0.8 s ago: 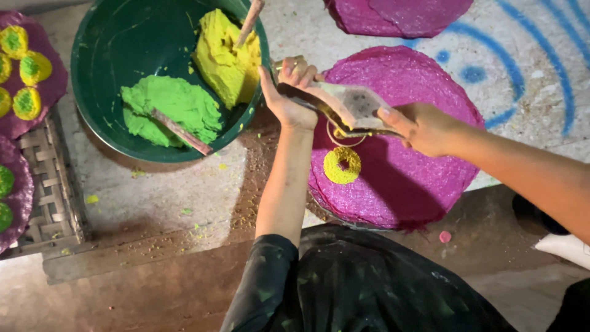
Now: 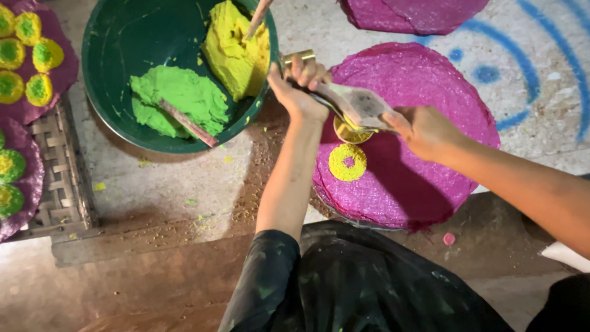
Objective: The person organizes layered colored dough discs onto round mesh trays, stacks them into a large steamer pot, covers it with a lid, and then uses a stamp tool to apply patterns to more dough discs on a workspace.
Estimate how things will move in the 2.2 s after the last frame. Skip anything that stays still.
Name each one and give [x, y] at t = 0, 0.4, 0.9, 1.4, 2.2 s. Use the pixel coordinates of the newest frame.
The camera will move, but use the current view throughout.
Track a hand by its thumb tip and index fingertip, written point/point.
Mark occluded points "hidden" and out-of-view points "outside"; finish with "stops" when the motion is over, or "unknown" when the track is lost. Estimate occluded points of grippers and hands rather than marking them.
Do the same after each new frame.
wooden dough press with brass cylinder: [353, 105] [436, 97] [515, 157] [434, 248] [146, 280]
thin ring mold: [353, 127] [356, 128] [360, 112] [373, 106] [373, 106]
wooden press plunger: [360, 103] [448, 91] [533, 154] [447, 249] outside
left hand: [275, 65]/[298, 76] [353, 109]/[339, 81] [370, 133]/[339, 77] [436, 257]/[454, 229] [189, 303]/[196, 284]
right hand: [386, 113]/[388, 125] [496, 126]/[457, 139] [542, 208]/[483, 196] [487, 289]/[500, 238] outside/[333, 305]

